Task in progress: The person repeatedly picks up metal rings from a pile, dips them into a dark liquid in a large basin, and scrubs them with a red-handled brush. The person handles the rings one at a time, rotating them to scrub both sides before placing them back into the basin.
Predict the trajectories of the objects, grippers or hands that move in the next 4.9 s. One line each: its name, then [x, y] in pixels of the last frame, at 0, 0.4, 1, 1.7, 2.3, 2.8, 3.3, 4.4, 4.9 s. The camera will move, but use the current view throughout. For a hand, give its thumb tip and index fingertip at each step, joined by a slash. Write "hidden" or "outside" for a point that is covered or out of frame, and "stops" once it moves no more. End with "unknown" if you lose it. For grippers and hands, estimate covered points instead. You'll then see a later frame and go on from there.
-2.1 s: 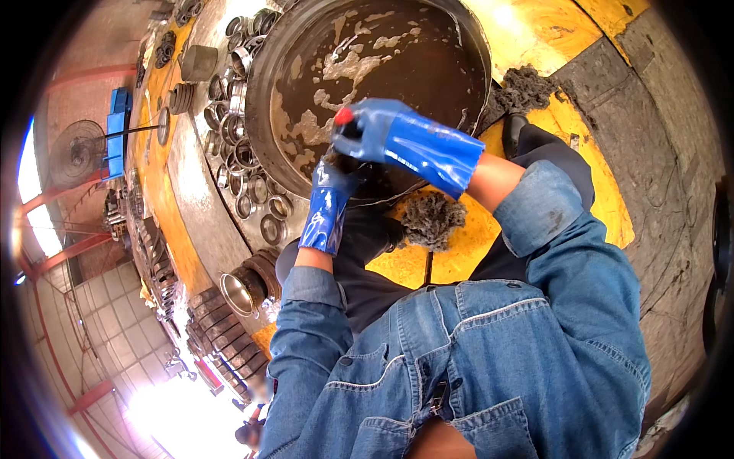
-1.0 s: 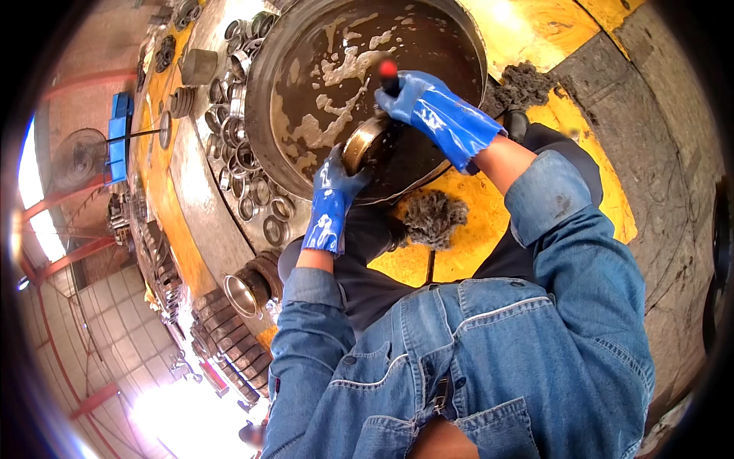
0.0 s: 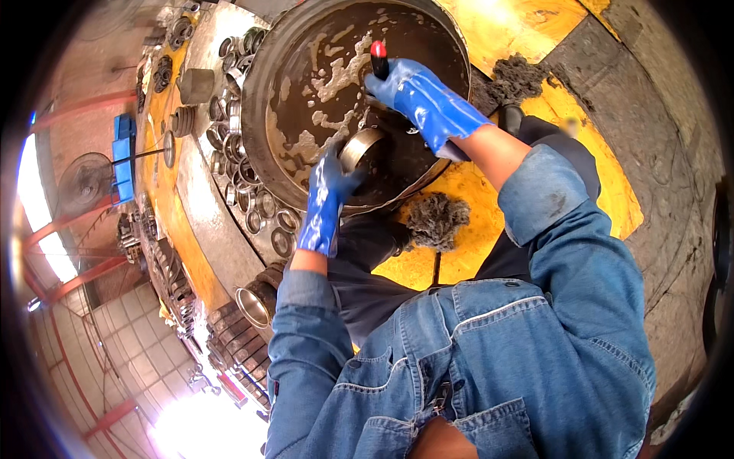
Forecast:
black brush with red-tipped handle: [380, 78] [368, 100] [375, 156] [371, 151] [388, 136] [350, 156] [368, 168] [361, 155] [362, 160]
wide steel bearing ring: [364, 150] [357, 158] [360, 162] [373, 159] [365, 153] [354, 169] [355, 162] [352, 166] [351, 167]
left hand: [367, 165]/[344, 140] [365, 181]/[339, 156] [333, 151]/[342, 152] [343, 145]/[344, 149] [339, 161]/[345, 139] [327, 154]/[341, 153] [331, 147]/[342, 146] [332, 169]/[329, 156] [332, 175]/[326, 158]
right hand: [366, 79]/[381, 84] [354, 105]/[375, 113] [375, 151]/[378, 146] [377, 158]/[378, 147] [380, 128]/[376, 132] [354, 175]/[357, 168] [342, 167]/[346, 167] [355, 156]/[347, 159] [368, 174]/[369, 166]

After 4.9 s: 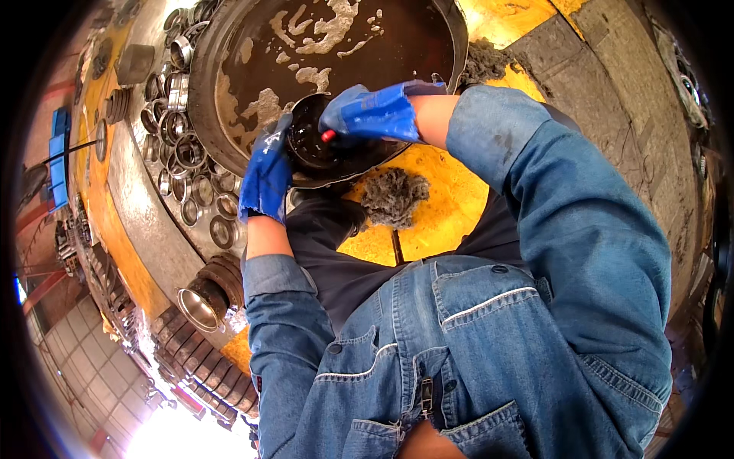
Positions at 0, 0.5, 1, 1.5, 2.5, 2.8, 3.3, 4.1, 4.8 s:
black brush with red-tipped handle: [330, 124] [335, 124] [335, 113] [337, 111] [340, 131] [342, 113] [369, 88] [334, 128] [343, 111]
wide steel bearing ring: [319, 131] [320, 132] [328, 129] [324, 132] [331, 127] [335, 124] [343, 119] [333, 126] [337, 124]
left hand: [297, 139]/[289, 121] [295, 114]/[302, 120] [301, 109]/[308, 115] [296, 115]/[306, 117] [308, 106]/[311, 110] [310, 106]/[313, 113] [313, 96]/[317, 101] [309, 105]/[314, 110] [313, 105]/[315, 109]
right hand: [337, 140]/[336, 132] [342, 122]/[335, 121] [335, 115]/[337, 129] [330, 101]/[325, 105] [338, 122]/[343, 114] [343, 127]/[346, 118] [357, 90]/[351, 90] [344, 133]/[342, 123] [342, 128]/[345, 120]

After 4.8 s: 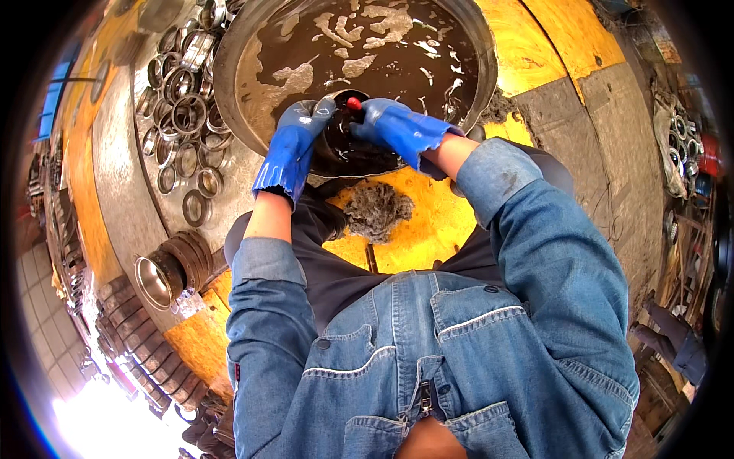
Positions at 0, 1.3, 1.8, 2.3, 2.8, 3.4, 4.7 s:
black brush with red-tipped handle: [358, 116] [369, 100] [338, 125] [370, 110] [341, 129] [348, 117] [374, 101]
left hand: [331, 102]/[329, 107] [316, 107]/[320, 112] [320, 105]/[325, 114] [326, 101]/[326, 110] [356, 93]/[346, 100] [339, 99]/[329, 108] [335, 105]/[328, 115]
right hand: [354, 132]/[356, 125] [358, 102]/[356, 109] [337, 136]/[346, 134] [362, 95]/[348, 112] [345, 138]/[352, 134] [350, 139]/[347, 137] [366, 96]/[356, 107]

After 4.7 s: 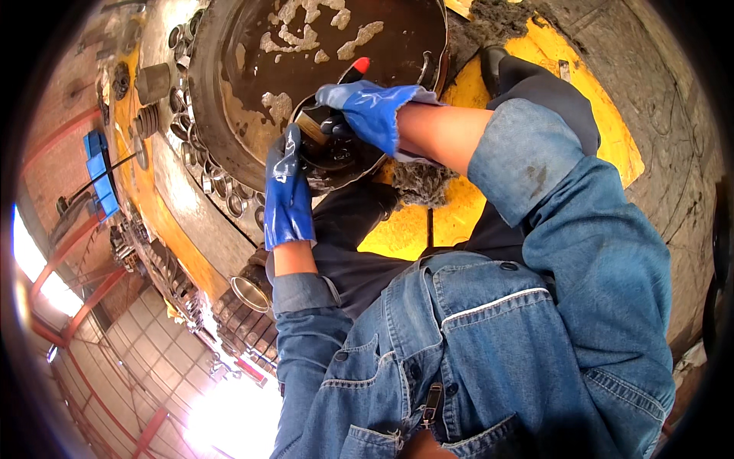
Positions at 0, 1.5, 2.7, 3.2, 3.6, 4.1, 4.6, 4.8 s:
black brush with red-tipped handle: [335, 96] [324, 113] [329, 109] [360, 89] [333, 114] [358, 92] [326, 99] [341, 104]
wide steel bearing ring: [325, 133] [328, 130] [295, 119] [300, 133] [304, 132] [313, 141] [303, 131] [312, 130]
left hand: [296, 125]/[308, 125] [319, 116]/[319, 119] [297, 124]/[295, 124] [288, 138]/[290, 139] [294, 140]/[291, 137] [287, 141]/[292, 139] [293, 129]/[292, 130] [304, 129]/[294, 133]
right hand: [321, 99]/[321, 111] [327, 127]/[335, 123] [323, 113]/[326, 103] [342, 97]/[358, 81] [323, 130]/[328, 123] [340, 99]/[353, 88] [311, 99]/[329, 93] [326, 107]/[345, 115]

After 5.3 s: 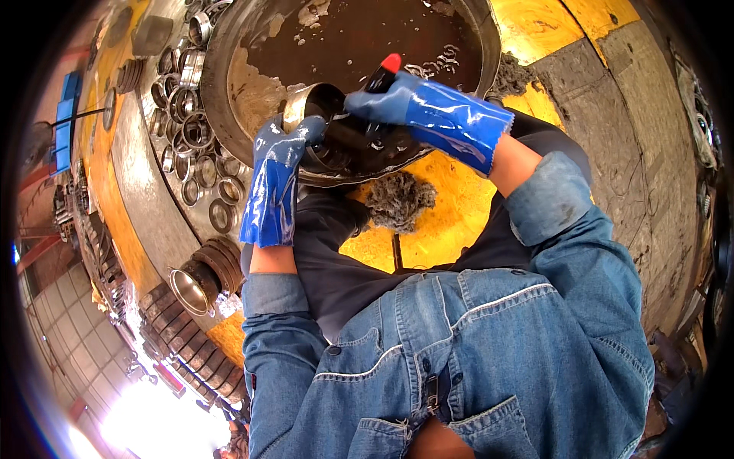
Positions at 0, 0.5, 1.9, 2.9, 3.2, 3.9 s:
black brush with red-tipped handle: [368, 95] [348, 128] [353, 118] [349, 129] [354, 112] [354, 117]
left hand: [316, 122]/[306, 123] [322, 121]/[315, 122] [319, 118]/[315, 124] [328, 122]/[325, 120] [326, 119]/[321, 118] [325, 122]/[317, 121]
right hand: [353, 104]/[371, 117] [349, 121]/[337, 103] [346, 112]/[336, 97] [357, 122]/[337, 103] [347, 111]/[349, 99] [348, 126]/[355, 115]

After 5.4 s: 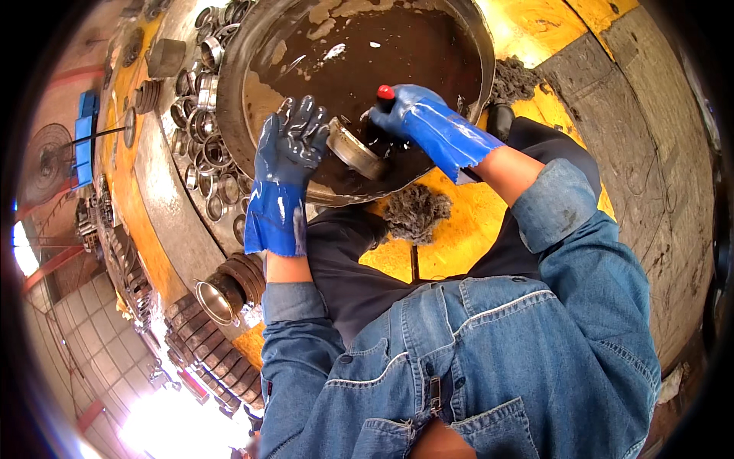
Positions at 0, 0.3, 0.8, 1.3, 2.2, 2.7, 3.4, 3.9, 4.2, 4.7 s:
black brush with red-tipped handle: [384, 109] [379, 71] [366, 68] [378, 100] [352, 95] [385, 96] [374, 125] [378, 127] [357, 128] [383, 103]
wide steel bearing ring: [356, 149] [356, 149] [356, 149] [357, 154] [343, 161] [353, 151] [344, 158] [355, 155] [346, 149] [344, 163]
left hand: [268, 113]/[294, 100] [271, 94]/[307, 89] [296, 77]/[329, 78] [356, 132]/[338, 142] [342, 158]/[337, 139] [331, 151]/[331, 141] [315, 134]/[327, 138] [322, 137]/[326, 134] [313, 151]/[306, 134] [325, 158]/[335, 148]
right hand: [370, 115]/[389, 111] [362, 71]/[371, 83] [353, 65]/[358, 75] [373, 108]/[385, 105] [337, 100]/[345, 109] [369, 96]/[380, 110] [361, 127]/[377, 143] [369, 131]/[383, 126] [337, 127]/[345, 127] [367, 103]/[388, 110]

